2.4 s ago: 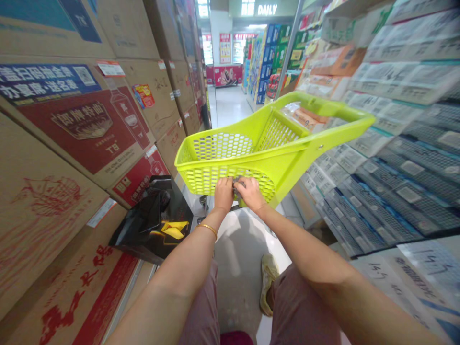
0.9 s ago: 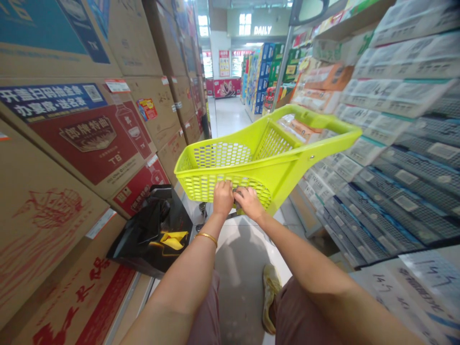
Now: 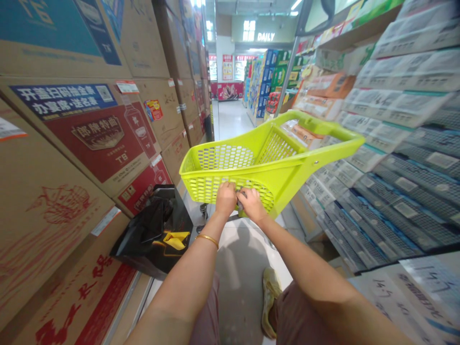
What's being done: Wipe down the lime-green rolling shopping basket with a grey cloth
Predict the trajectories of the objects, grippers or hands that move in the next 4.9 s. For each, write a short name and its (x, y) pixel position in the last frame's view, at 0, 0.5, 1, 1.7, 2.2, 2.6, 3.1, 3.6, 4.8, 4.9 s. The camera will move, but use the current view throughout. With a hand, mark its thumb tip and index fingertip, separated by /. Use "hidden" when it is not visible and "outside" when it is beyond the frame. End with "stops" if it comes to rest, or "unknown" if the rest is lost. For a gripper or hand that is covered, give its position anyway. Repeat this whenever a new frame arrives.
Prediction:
grey cloth: (240, 196) (239, 178) (240, 191) (245, 196) (253, 180) (250, 191) (252, 181) (249, 198) (253, 184) (251, 189)
left hand: (232, 188)/(236, 191) (230, 191)/(235, 191) (231, 189)/(235, 191) (234, 186)/(233, 188) (242, 187)/(242, 191) (243, 186)/(244, 187) stops
right hand: (241, 199)/(235, 196) (244, 180)/(235, 173) (243, 192)/(235, 187) (249, 199)/(240, 193) (258, 183)/(250, 173) (254, 195)/(247, 188) (258, 183)/(250, 174) (249, 201)/(244, 198) (257, 185)/(250, 178) (253, 189)/(248, 185)

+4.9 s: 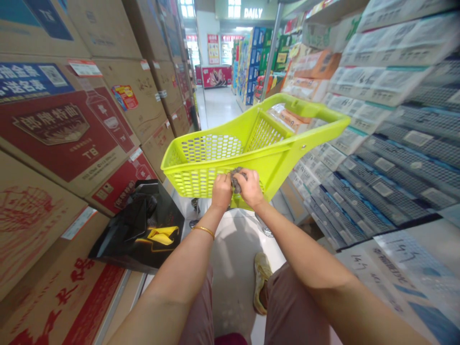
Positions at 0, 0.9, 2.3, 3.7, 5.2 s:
grey cloth: (235, 179) (239, 177) (240, 185) (238, 193) (238, 182)
left hand: (228, 180)/(232, 178) (230, 179)/(233, 179) (233, 187)/(237, 187) (234, 188)/(237, 183) (232, 189)/(235, 189)
right hand: (238, 179)/(232, 175) (242, 176)/(236, 171) (243, 188)/(236, 182) (239, 196)/(235, 194) (241, 182)/(235, 178)

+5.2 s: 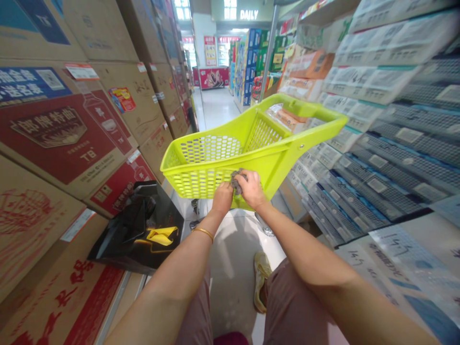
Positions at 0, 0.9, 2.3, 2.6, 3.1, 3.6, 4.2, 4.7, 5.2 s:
grey cloth: (236, 181) (237, 182) (238, 190) (236, 195) (242, 181) (237, 195) (241, 185) (236, 195) (247, 185)
right hand: (238, 182)/(233, 177) (238, 184)/(232, 177) (239, 191)/(234, 188) (238, 200)/(234, 199) (242, 182)/(238, 177) (237, 198)/(233, 196) (242, 186)/(237, 181) (236, 201)/(234, 200) (248, 185)/(242, 181)

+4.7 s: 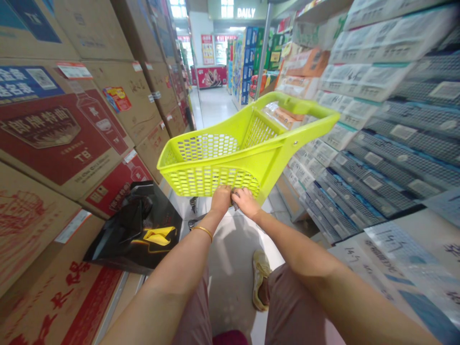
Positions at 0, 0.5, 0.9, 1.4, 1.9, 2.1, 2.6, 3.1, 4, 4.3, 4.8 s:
grey cloth: (234, 195) (244, 184) (247, 187) (246, 186) (243, 197) (242, 196) (246, 190) (244, 200) (244, 198) (247, 189) (251, 179)
left hand: (227, 192)/(230, 191) (231, 190)/(230, 192) (239, 193)/(241, 194) (238, 191)/(241, 191) (240, 188)/(238, 191) (240, 188)/(238, 191) (239, 191)/(238, 192) (242, 188)/(238, 191) (242, 188)/(238, 192) (241, 187)/(238, 191) (244, 184)/(243, 183)
right hand: (234, 200)/(231, 199) (245, 184)/(239, 180) (248, 186)/(242, 183) (245, 189)/(240, 186) (242, 202)/(240, 202) (242, 201)/(238, 200) (246, 192)/(242, 189) (243, 207)/(240, 205) (244, 203)/(242, 202) (248, 190)/(243, 186) (254, 180)/(248, 175)

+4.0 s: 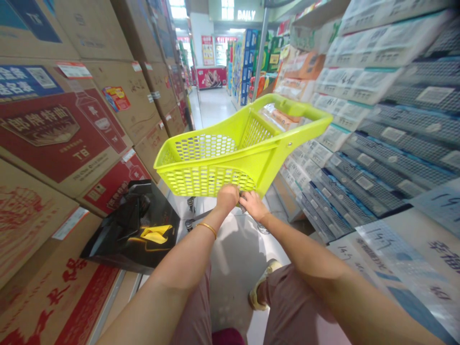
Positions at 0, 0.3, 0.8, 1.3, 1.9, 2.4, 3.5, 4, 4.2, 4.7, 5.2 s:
grey cloth: (241, 197) (243, 188) (247, 179) (246, 187) (248, 182) (245, 188) (239, 182) (238, 167) (237, 175) (237, 170) (238, 178)
left hand: (238, 187)/(235, 191) (237, 187)/(234, 191) (240, 183)/(239, 182) (239, 180)/(239, 183) (239, 182)/(238, 184) (239, 180)/(237, 184) (231, 178)/(230, 183) stops
right hand: (240, 203)/(238, 201) (244, 189)/(239, 186) (249, 179)/(244, 175) (245, 192)/(242, 189) (248, 184)/(243, 180) (243, 190)/(241, 189) (240, 182)/(234, 178) (241, 168)/(234, 163) (241, 178)/(233, 173) (239, 169)/(232, 165) (241, 178)/(235, 173)

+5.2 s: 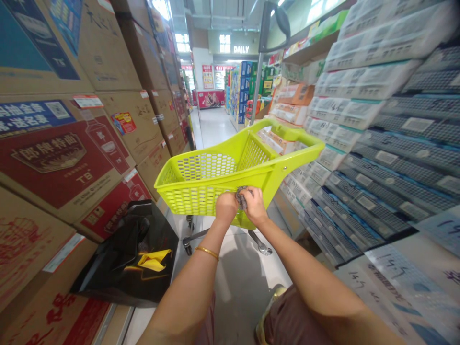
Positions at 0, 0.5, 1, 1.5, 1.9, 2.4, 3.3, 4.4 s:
grey cloth: (241, 198) (242, 186) (241, 195) (246, 177) (247, 184) (246, 186) (239, 193) (247, 173)
lime-green rolling shopping basket: (226, 175) (226, 175) (225, 173) (227, 170) (226, 170) (224, 169) (221, 169) (217, 171)
left hand: (234, 197)/(235, 200) (235, 196)/(234, 200) (234, 199)/(235, 201) (239, 177)/(241, 168) (240, 175)/(243, 172) (238, 173)/(240, 172) (235, 172)/(236, 171) (234, 174)/(238, 164)
right hand: (244, 199)/(238, 193) (246, 185)/(239, 181) (243, 197)/(236, 190) (247, 177)/(242, 173) (248, 186)/(243, 184) (248, 186)/(242, 183) (240, 192)/(234, 189) (252, 176)/(244, 165)

